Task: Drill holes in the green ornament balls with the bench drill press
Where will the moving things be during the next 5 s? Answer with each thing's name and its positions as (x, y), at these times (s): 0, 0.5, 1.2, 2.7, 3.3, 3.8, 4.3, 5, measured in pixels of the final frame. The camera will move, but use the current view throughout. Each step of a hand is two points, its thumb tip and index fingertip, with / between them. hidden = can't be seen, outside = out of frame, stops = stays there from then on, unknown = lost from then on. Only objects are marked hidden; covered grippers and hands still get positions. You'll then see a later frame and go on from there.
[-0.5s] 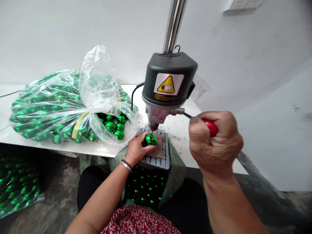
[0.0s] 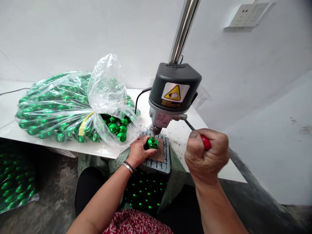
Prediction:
shiny green ornament ball: hidden hidden hidden (136, 141) (146, 140) (148, 142) (151, 142) (152, 143)
drill press lever with red knob: (204, 142) (218, 118) (222, 98) (220, 99) (219, 98) (219, 97) (221, 100) (217, 124)
left hand: (154, 150)/(152, 139) (154, 150)/(153, 141) (124, 138)/(125, 132) (133, 136)/(133, 133) (149, 143)/(147, 135) (149, 148)/(149, 136) (153, 149)/(152, 137) (153, 150)/(153, 138)
right hand: (193, 133)/(191, 136) (200, 111)/(201, 116) (204, 91)/(209, 98) (202, 91)/(208, 97) (198, 89)/(206, 95) (198, 89)/(205, 95) (203, 92)/(207, 99) (201, 116)/(204, 119)

